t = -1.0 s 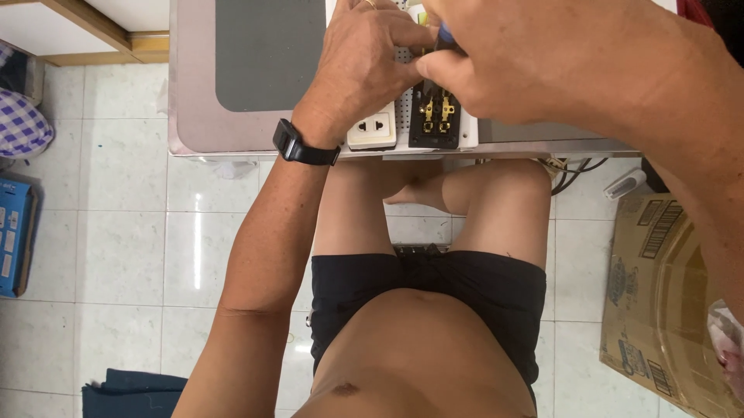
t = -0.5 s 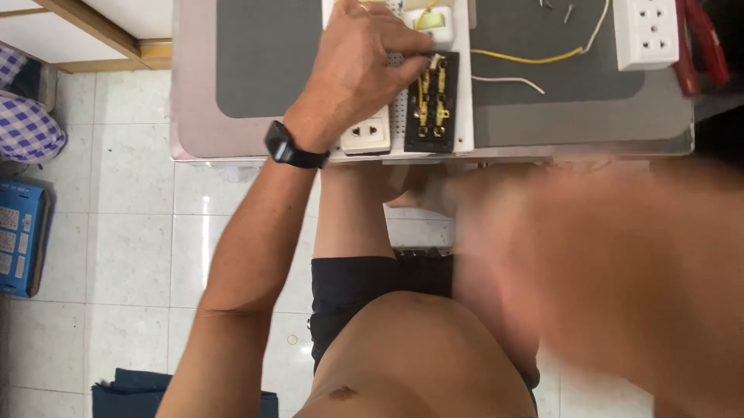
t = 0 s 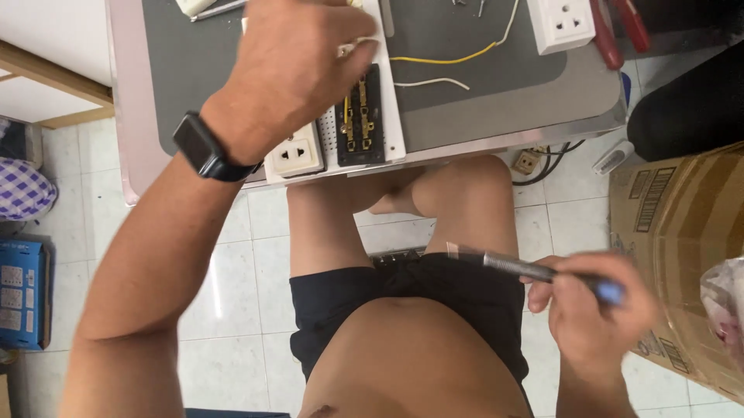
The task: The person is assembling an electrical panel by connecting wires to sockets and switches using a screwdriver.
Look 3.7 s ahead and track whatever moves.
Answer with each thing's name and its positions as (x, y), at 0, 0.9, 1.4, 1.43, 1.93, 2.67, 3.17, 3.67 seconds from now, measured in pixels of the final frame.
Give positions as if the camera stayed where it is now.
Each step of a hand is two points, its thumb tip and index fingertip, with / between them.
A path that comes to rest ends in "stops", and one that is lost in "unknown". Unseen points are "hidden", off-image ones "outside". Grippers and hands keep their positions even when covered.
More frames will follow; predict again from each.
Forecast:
dark screwdriver with blue cap: (537, 272) (542, 219) (530, 224) (526, 225) (470, 248) (549, 207) (592, 186) (620, 213)
short white wire: (511, 20) (517, 17) (500, 191) (493, 197) (401, 233) (413, 70) stops
left hand: (357, 41)/(337, 61) (469, 26)/(450, 51) (446, 241)/(440, 231) (433, 238)/(419, 223) (376, 241)/(385, 234) (436, 1)/outside (449, 5)/(431, 14) outside
right hand: (560, 280)/(554, 274) (554, 186)/(524, 182) (487, 197)/(474, 194) (483, 202)/(470, 201) (430, 242)/(420, 237) (510, 192)/(498, 186) (578, 166)/(558, 161) (668, 177)/(623, 167)

